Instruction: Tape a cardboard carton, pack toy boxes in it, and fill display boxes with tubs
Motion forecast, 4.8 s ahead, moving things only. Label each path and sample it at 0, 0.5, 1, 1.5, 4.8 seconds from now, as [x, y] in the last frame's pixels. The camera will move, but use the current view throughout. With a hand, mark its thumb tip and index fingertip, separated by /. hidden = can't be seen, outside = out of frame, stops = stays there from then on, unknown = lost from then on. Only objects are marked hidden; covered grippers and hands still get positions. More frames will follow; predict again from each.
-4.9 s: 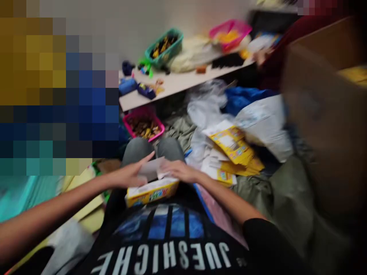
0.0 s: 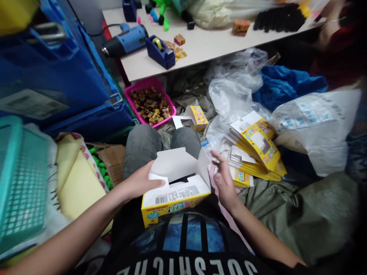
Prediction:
yellow display box with window lid: [175, 191] [175, 198] [173, 199] [171, 163] outside
pink basket of yellow tubs: [150, 103] [150, 103] [150, 103] [150, 103] [193, 149]
left hand: [167, 182]/[165, 162] [165, 187]/[181, 176] [176, 185]/[183, 169] [147, 144]/[157, 151] outside
right hand: [214, 183]/[210, 161] [206, 213]/[190, 183] [199, 213]/[187, 170] [212, 209]/[210, 220] [217, 131]/[211, 132]

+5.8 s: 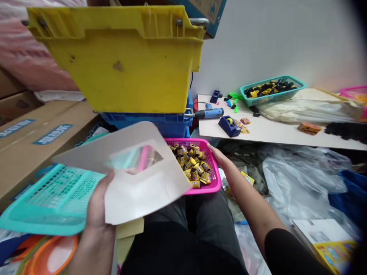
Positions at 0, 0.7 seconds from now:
yellow display box with window lid: [138, 180] [184, 214]
pink basket of yellow tubs: [190, 166] [173, 163]
left hand: [124, 176]/[132, 176] [163, 201]/[163, 199]
right hand: [207, 146]/[202, 151] [182, 158]/[182, 154]

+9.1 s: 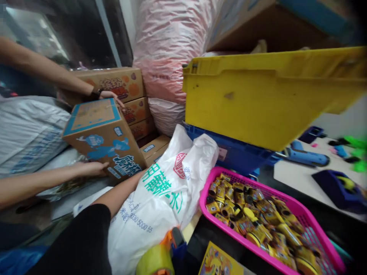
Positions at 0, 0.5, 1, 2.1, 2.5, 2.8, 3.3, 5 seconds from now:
yellow display box with window lid: [222, 264] [222, 264] [222, 264] [209, 254] [211, 252] [211, 251] [215, 263] [203, 243]
white sack with green lettering: [161, 195] [158, 197] [154, 200] stops
small yellow tub: hidden hidden hidden hidden [220, 267] [207, 257] [210, 247] [210, 247]

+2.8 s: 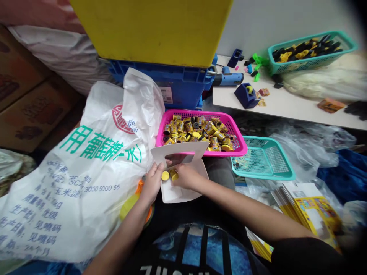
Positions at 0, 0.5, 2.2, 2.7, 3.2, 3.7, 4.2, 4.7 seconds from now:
yellow display box with window lid: [180, 173] [184, 177] [173, 171] [169, 173] [174, 173] [171, 172] [175, 176] [174, 172]
small yellow tub: hidden hidden hidden hidden [176, 118] [180, 142] [184, 166] [184, 166]
left hand: [164, 162]/[167, 160] [163, 162]/[153, 152] [160, 159]/[152, 159] [158, 154]/[160, 155] [158, 154]/[159, 158] stops
right hand: [173, 183]/[172, 172] [197, 123]/[198, 124] [181, 169]/[178, 165] [183, 170]/[180, 169] [177, 122]/[179, 117] [177, 168]/[177, 169] [189, 124]/[182, 119] [213, 136]/[205, 126]

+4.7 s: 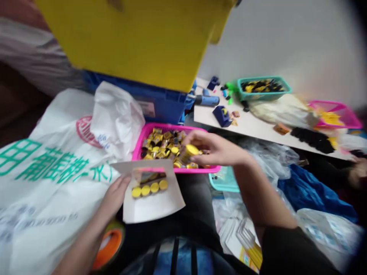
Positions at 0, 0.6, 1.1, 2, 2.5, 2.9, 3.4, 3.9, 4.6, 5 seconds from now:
yellow display box with window lid: [151, 192] [147, 194] [151, 195] [155, 193] [152, 179] [152, 184] [152, 191] [147, 192] [152, 192] [152, 191]
small yellow tub: [191, 151] [176, 173] [168, 185] stops
small yellow tub: hidden hidden hidden hidden hidden hidden [182, 178] [162, 191] [144, 203] [144, 203]
right hand: [187, 163]/[180, 151] [162, 190]/[164, 188] [187, 144]/[186, 139] [135, 210]/[128, 201] unknown

